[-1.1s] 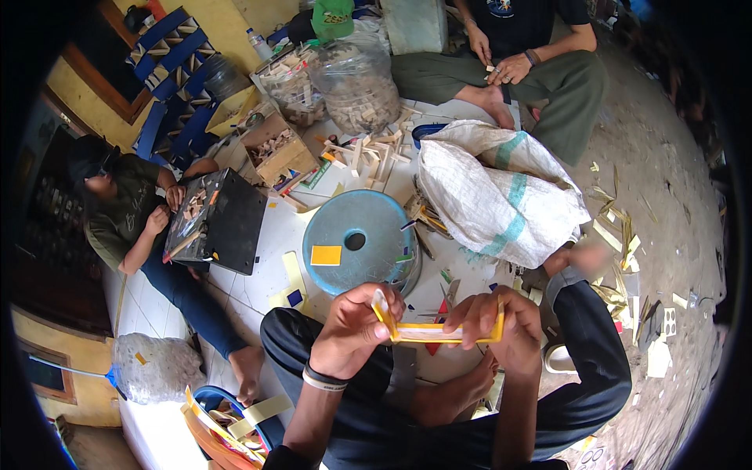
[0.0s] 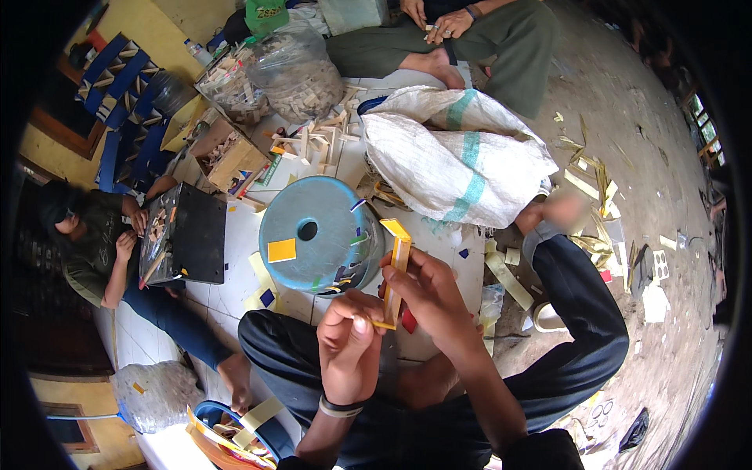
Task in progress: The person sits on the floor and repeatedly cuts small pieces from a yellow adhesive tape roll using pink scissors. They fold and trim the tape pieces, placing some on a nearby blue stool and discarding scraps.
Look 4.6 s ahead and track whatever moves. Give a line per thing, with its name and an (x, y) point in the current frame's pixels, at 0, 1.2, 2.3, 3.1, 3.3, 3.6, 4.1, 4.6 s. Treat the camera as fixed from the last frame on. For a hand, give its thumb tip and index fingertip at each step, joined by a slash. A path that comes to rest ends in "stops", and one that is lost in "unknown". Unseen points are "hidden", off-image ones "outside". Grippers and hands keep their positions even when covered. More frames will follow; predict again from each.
U-shaped wooden piece with yellow tape: (396, 280) (376, 272) (370, 280) (357, 305) (372, 305) (389, 276) stops
left hand: (364, 322)/(367, 321) (336, 251)/(356, 248) (312, 256)/(330, 257) (289, 311)/(303, 317) (294, 346)/(314, 347) (346, 306)/(365, 312) (372, 296)/(378, 293) (360, 285)/(376, 286)
right hand: (385, 267)/(379, 261) (401, 250)/(384, 266) (377, 263)/(377, 275) (343, 325)/(362, 299) (357, 322)/(366, 295) (384, 277)/(386, 268) (385, 273)/(379, 273) (387, 274)/(380, 274)

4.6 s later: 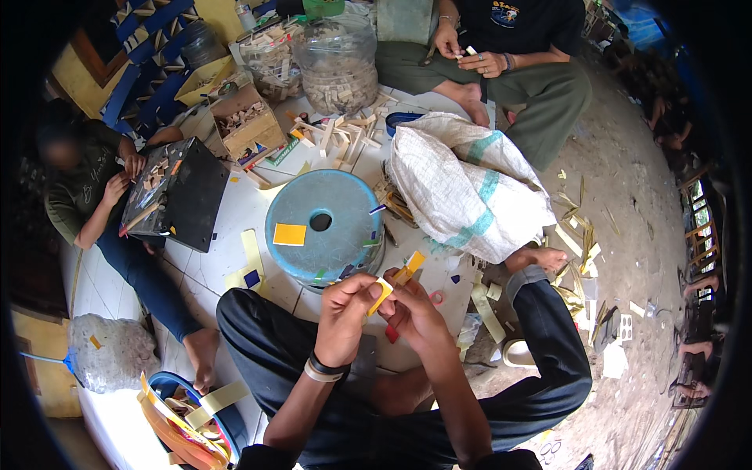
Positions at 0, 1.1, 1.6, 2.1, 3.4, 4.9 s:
U-shaped wooden piece with yellow tape: (395, 283) (369, 291) (353, 285) (362, 298) (403, 309) (398, 315)
pink scissors: (436, 298) (436, 298) (436, 298) (414, 307) (433, 341) (437, 331)
left hand: (378, 286)/(391, 291) (370, 299)/(367, 310) (335, 289)/(346, 308) (355, 294)/(358, 302) (412, 314)/(405, 314) (406, 319)/(404, 317)
right hand: (395, 282)/(387, 281) (368, 294)/(362, 300) (369, 298)/(365, 318) (417, 329)/(427, 307) (407, 386)/(411, 343) (402, 365)/(419, 330)

